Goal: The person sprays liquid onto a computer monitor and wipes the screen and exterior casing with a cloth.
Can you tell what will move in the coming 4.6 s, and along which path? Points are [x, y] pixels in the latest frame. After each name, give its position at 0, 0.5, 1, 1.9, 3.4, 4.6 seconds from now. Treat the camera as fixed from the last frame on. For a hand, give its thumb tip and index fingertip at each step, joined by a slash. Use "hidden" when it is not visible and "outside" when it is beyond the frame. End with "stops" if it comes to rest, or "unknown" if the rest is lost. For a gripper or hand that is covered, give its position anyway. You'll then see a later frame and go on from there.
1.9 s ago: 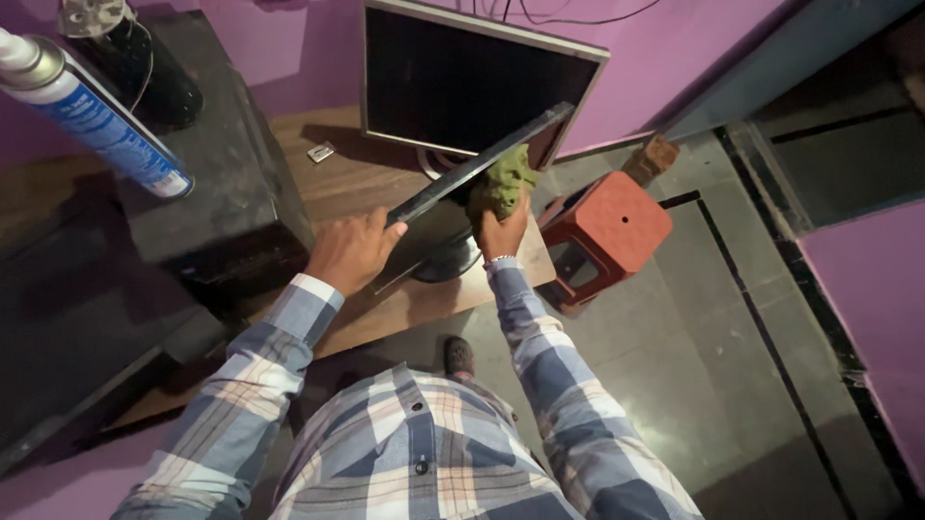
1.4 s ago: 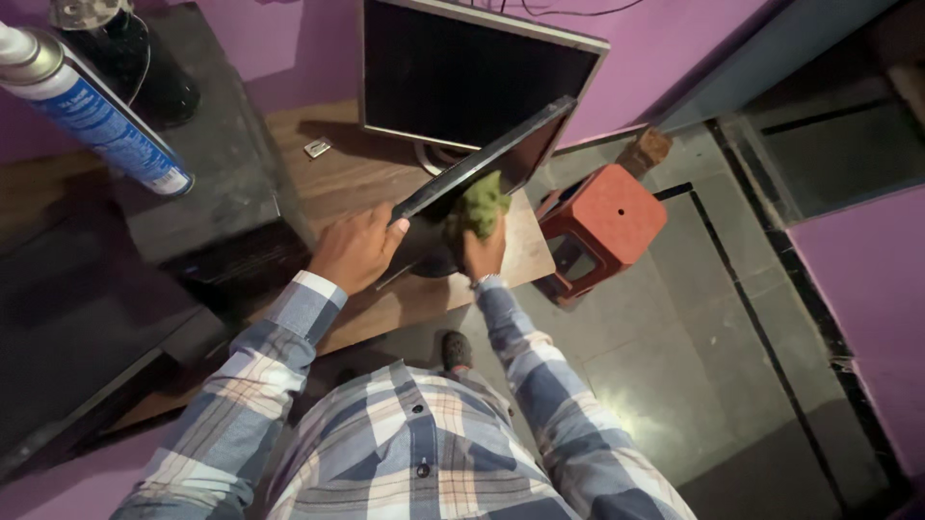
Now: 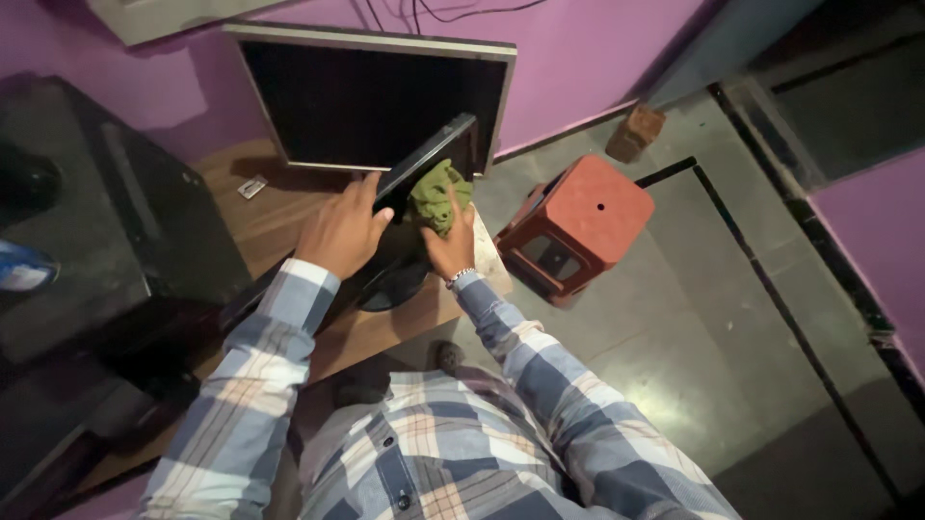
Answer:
green cloth: [438, 195] [463, 179] [461, 191] [461, 180] [464, 184] [513, 161]
black monitor with oval base: [393, 228] [407, 220] [413, 214] [413, 218] [408, 216] [396, 232]
left hand: [388, 213]/[374, 170] [400, 202]/[388, 167] [404, 201]/[393, 164] [401, 203]/[390, 167] [399, 205]/[388, 167] [372, 235]/[368, 193]
right hand: [426, 228]/[454, 181] [452, 211]/[471, 150] [459, 212]/[474, 158] [466, 216]/[472, 155] [466, 199]/[479, 162] [514, 169]/[517, 145]

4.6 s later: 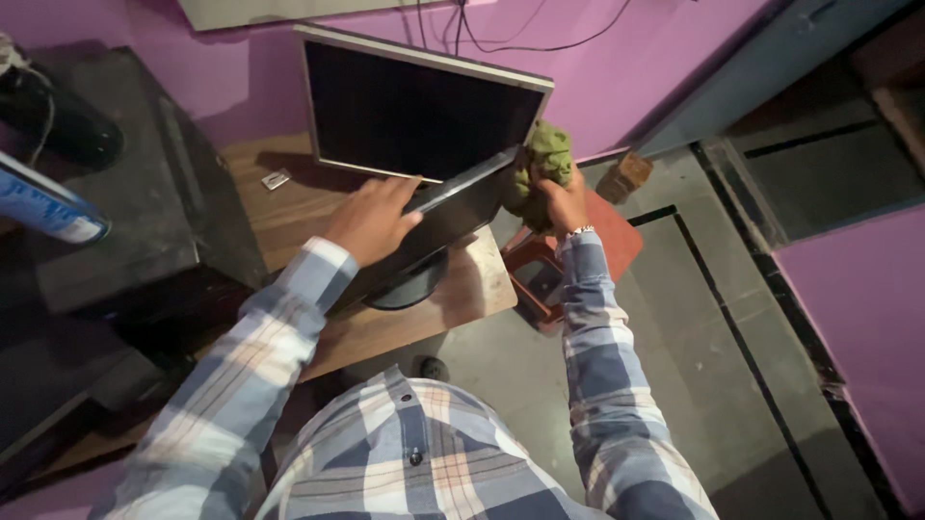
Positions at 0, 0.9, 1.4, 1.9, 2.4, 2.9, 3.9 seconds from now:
green cloth: [539, 170] [479, 179] [354, 245] [416, 230] [495, 173] [439, 211] [503, 236]
black monitor with oval base: [437, 218] [396, 247] [421, 222] [449, 208] [447, 225] [465, 210] [391, 235]
left hand: [415, 218]/[414, 180] [303, 279]/[293, 259] [319, 267]/[307, 252] [364, 287]/[356, 255] [387, 286]/[378, 255] [391, 291]/[380, 256] [304, 178]/[292, 159]
right hand: [539, 178]/[544, 156] [480, 203]/[471, 168] [376, 273]/[360, 232] [414, 243]/[419, 215] [493, 180]/[502, 169] [437, 223]/[447, 202] [504, 256]/[517, 234]

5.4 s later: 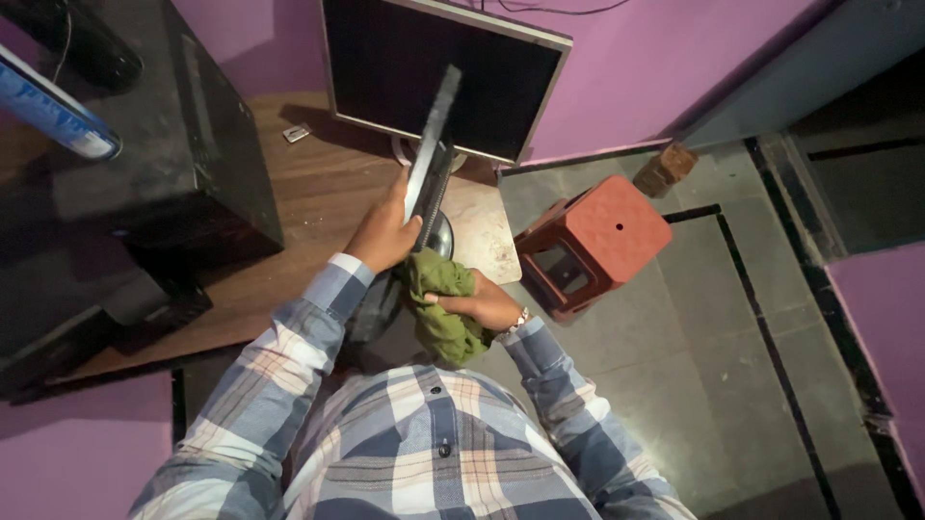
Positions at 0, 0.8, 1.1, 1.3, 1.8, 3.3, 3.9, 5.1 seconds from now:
green cloth: [445, 306] [472, 253] [521, 187] [533, 120] [516, 98] [547, 179] [517, 164] [532, 158]
black monitor with oval base: [423, 199] [397, 162] [398, 163] [392, 165] [382, 179] [498, 118] [507, 120] [511, 112]
left hand: [416, 218]/[402, 163] [379, 187]/[391, 131] [369, 195]/[370, 140] [282, 212]/[273, 169] [290, 222]/[279, 196] [469, 131]/[484, 91] [485, 129]/[495, 98] [491, 133]/[501, 99]
right hand: [433, 301]/[424, 288] [480, 244]/[479, 227] [535, 181]/[526, 168] [553, 106]/[539, 95] [531, 75]/[507, 65] [553, 168]/[573, 162] [512, 170]/[522, 153] [529, 172]/[538, 147]

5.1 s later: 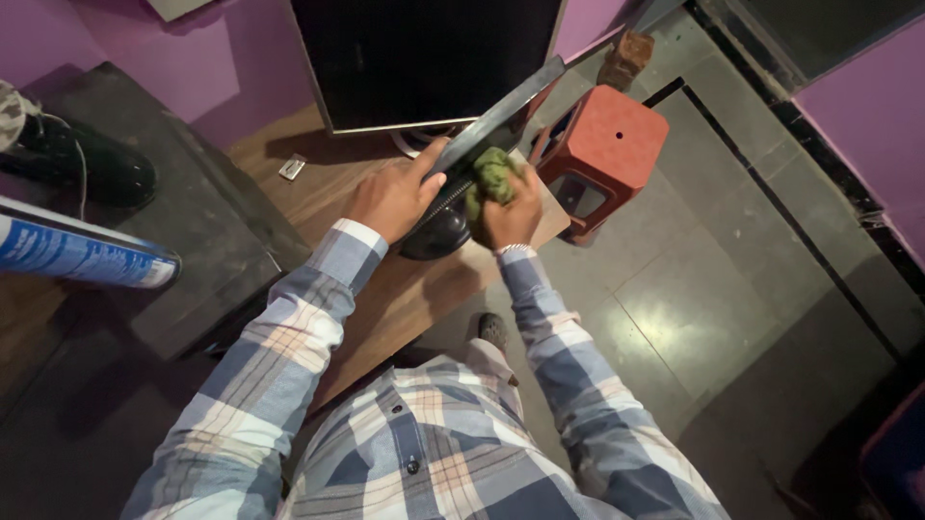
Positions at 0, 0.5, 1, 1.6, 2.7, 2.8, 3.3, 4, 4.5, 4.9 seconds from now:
green cloth: [491, 182] [487, 188] [453, 215] [472, 190] [502, 158] [498, 160] [468, 229] [339, 327] [276, 358] [296, 365]
black monitor with oval base: [454, 165] [448, 168] [449, 169] [448, 169] [442, 176] [441, 174] [441, 183] [377, 238] stops
left hand: [439, 182]/[438, 138] [436, 188]/[435, 144] [435, 185]/[435, 141] [430, 184]/[430, 139] [425, 186]/[423, 141] [423, 188]/[421, 143] [416, 198]/[406, 151] [363, 352]/[302, 301] [295, 363]/[252, 371] [213, 408]/[175, 401]
right hand: [493, 197]/[495, 169] [490, 200]/[492, 175] [458, 231]/[458, 198] [474, 205]/[477, 178] [504, 172]/[501, 148] [504, 171]/[503, 145] [468, 225]/[467, 205] [370, 343]/[348, 271] [438, 369]/[408, 329] [554, 281]/[535, 238]

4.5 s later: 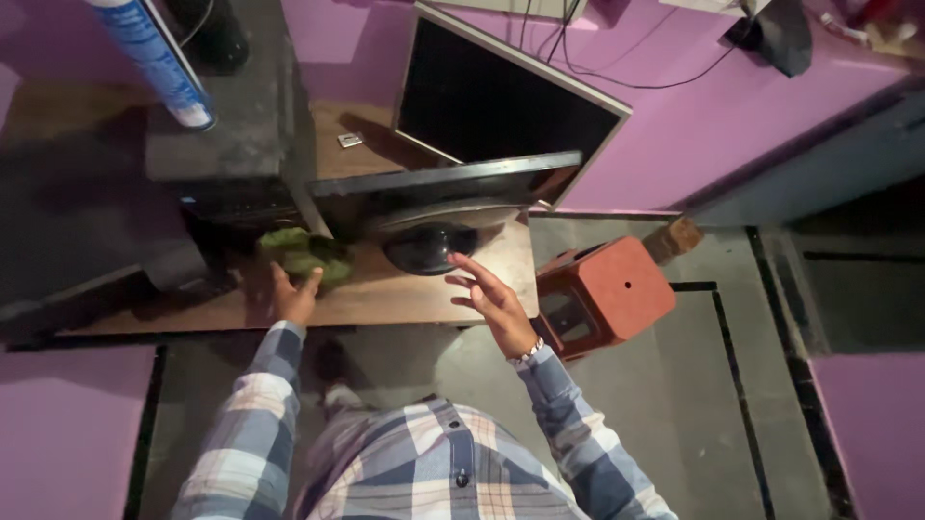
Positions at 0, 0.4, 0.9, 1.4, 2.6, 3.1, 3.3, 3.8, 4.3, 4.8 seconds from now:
green cloth: [305, 256] [316, 283] stops
silver-framed monitor: [499, 107] [499, 107] [499, 107] [488, 123] [643, 156] [689, 238] [683, 261] [667, 296] [657, 305] [661, 307]
left hand: [316, 270]/[275, 258] [283, 220]/[259, 198] outside outside [659, 16]/[644, 28] [730, 128]/[722, 136] [722, 159]/[716, 166] [701, 201]/[703, 204] [693, 215]/[694, 218] [715, 211]/[713, 214]
right hand: [473, 288]/[458, 256] [594, 274]/[590, 242] [636, 144]/[644, 133] [630, 122]/[624, 122] [847, 194]/[829, 180] [898, 288]/[879, 275] [873, 310]/[857, 301] [837, 334]/[824, 326] [818, 333]/[804, 325] [818, 332]/[806, 325]

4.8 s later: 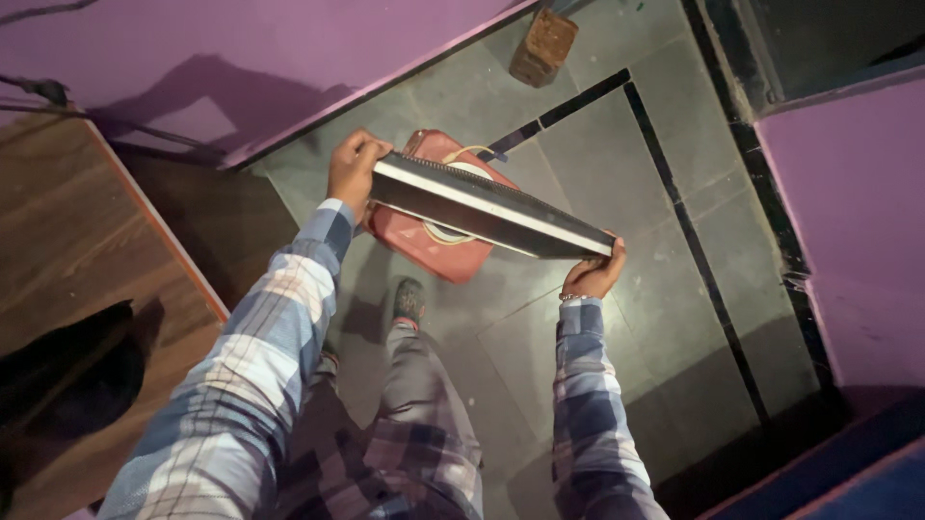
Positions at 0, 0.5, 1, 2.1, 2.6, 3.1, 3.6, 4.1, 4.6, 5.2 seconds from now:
black monitor with oval base: [65, 373] [65, 373] [65, 373] [65, 373] [65, 373] [65, 373] [65, 373] [65, 373] [52, 280] [78, 276]
silver-framed monitor: [484, 214] [487, 204] [479, 193] [474, 222] [467, 218] [448, 247] stops
left hand: [382, 148]/[384, 153] [401, 118]/[404, 118] [388, 112]/[383, 119] [365, 155]/[368, 156] [357, 160]/[344, 137] [335, 239]/[274, 169] [117, 510]/outside outside outside outside
right hand: [624, 246]/[609, 238] [632, 246]/[615, 240] [630, 217]/[608, 211] [620, 240]/[598, 236] [622, 234]/[609, 218] [560, 278]/[619, 258] [408, 363]/[441, 315] outside outside outside

